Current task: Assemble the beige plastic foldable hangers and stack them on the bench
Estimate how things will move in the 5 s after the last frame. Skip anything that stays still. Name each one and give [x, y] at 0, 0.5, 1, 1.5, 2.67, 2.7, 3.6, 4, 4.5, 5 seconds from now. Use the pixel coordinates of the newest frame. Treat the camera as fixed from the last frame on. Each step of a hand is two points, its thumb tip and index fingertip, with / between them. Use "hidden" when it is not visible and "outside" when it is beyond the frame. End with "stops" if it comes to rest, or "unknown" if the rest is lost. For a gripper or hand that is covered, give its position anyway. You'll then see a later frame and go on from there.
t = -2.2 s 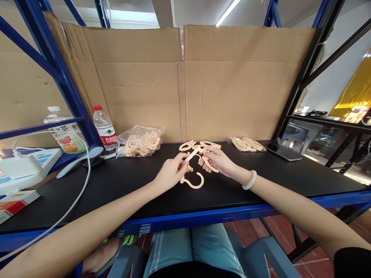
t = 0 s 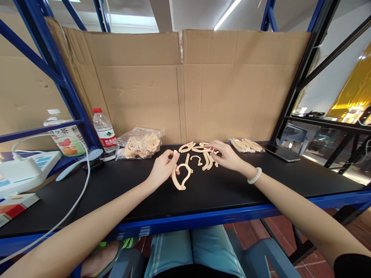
beige foldable hanger, partly assembled: [179, 175] [182, 164] [180, 164] [183, 173] [186, 167] [186, 167] [185, 158] stops
left hand: [181, 153]/[177, 160] [179, 150]/[175, 154] [195, 171]/[195, 170] [194, 173]/[191, 177] [183, 166]/[188, 169] [182, 166]/[187, 169] [191, 171]/[190, 169] [190, 171]/[191, 168] stops
right hand: [213, 154]/[204, 151] [194, 172]/[194, 172] [195, 172]/[200, 174] [192, 176]/[199, 175] [204, 154]/[200, 156] [203, 155]/[200, 156] [197, 163]/[193, 163] [203, 169]/[204, 165] [205, 168]/[207, 166] [219, 167]/[214, 159]

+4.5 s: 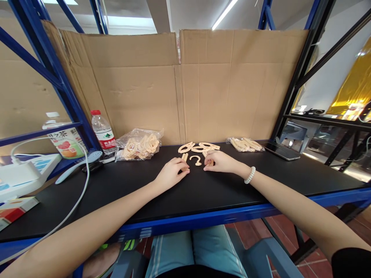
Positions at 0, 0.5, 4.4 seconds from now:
right hand: [205, 168]/[207, 166] [219, 167]/[214, 159] [217, 146]/[216, 149]

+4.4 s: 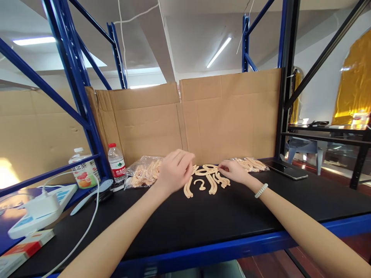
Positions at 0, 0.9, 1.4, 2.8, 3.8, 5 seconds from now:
beige foldable hanger with hook: hidden [187, 162] [179, 159] [208, 220] [209, 218] [201, 192]
right hand: [220, 169]/[219, 172] [221, 170]/[219, 172] [211, 172]/[210, 172] [219, 181]/[218, 181] [204, 183]/[201, 173] [222, 193]/[224, 194]

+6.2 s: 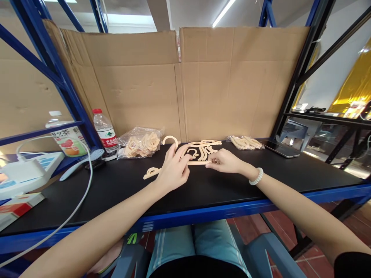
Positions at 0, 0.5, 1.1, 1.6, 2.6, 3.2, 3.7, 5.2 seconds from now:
beige foldable hanger with hook: [177, 162] [171, 160] [172, 168] [173, 165] [175, 163] [171, 164] [173, 165] [180, 169]
left hand: [184, 166]/[192, 161] [204, 165]/[205, 162] [204, 172]/[203, 172] [205, 175]/[205, 175] [207, 177]/[204, 177] [199, 175]/[202, 174] [200, 177]/[205, 180] [205, 178]/[208, 179]
right hand: [206, 167]/[215, 167] [206, 164]/[217, 165] [208, 172]/[213, 177] [210, 176]/[215, 181] [212, 179]/[216, 184] [206, 175]/[211, 181] [208, 178]/[213, 183] [217, 143]/[215, 144]

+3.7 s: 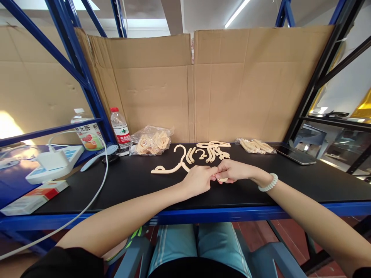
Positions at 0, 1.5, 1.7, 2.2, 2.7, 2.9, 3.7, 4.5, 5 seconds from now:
beige foldable hanger with hook: [181, 164] [188, 168] [189, 168] [190, 163] [190, 162] [188, 161] [201, 162] [197, 160] [187, 156]
left hand: [208, 177]/[213, 180] [214, 178]/[216, 180] [215, 178]/[218, 180] [211, 172]/[218, 172] [213, 170]/[217, 171] [214, 167]/[221, 166] [208, 159]/[206, 162] [206, 153]/[204, 164] [195, 150]/[194, 159]
right hand: [216, 178]/[221, 184] [226, 144]/[224, 145] [226, 152]/[221, 151] [217, 168]/[206, 167] [216, 170]/[205, 164] [216, 164]/[210, 165] [224, 159]/[222, 161] [208, 170]/[212, 172] [211, 165]/[213, 170]

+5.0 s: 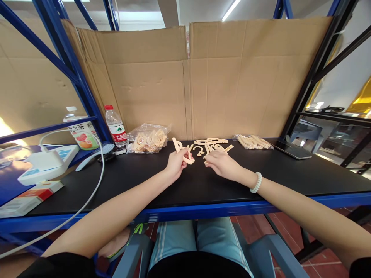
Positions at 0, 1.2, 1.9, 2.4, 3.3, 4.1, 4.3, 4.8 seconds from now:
beige foldable hanger with hook: [184, 153] [197, 161] [197, 160] [197, 161] [196, 160] [195, 157] [195, 157] [198, 161]
beige curved hanger arm: [223, 152] [209, 154] [207, 149] [211, 149] hidden hidden hidden hidden
left hand: [192, 147]/[191, 156] [204, 160]/[204, 168] [205, 160]/[204, 168] [205, 161]/[204, 169] [205, 160]/[204, 167] [199, 156]/[194, 152] [196, 157]/[194, 152] [199, 157]/[196, 157]
right hand: [208, 161]/[210, 167] [212, 156]/[206, 155] [210, 156]/[208, 158] [217, 158]/[212, 149] [211, 153]/[207, 152] [198, 147]/[200, 152] [198, 150]/[201, 154] [198, 150]/[202, 155]

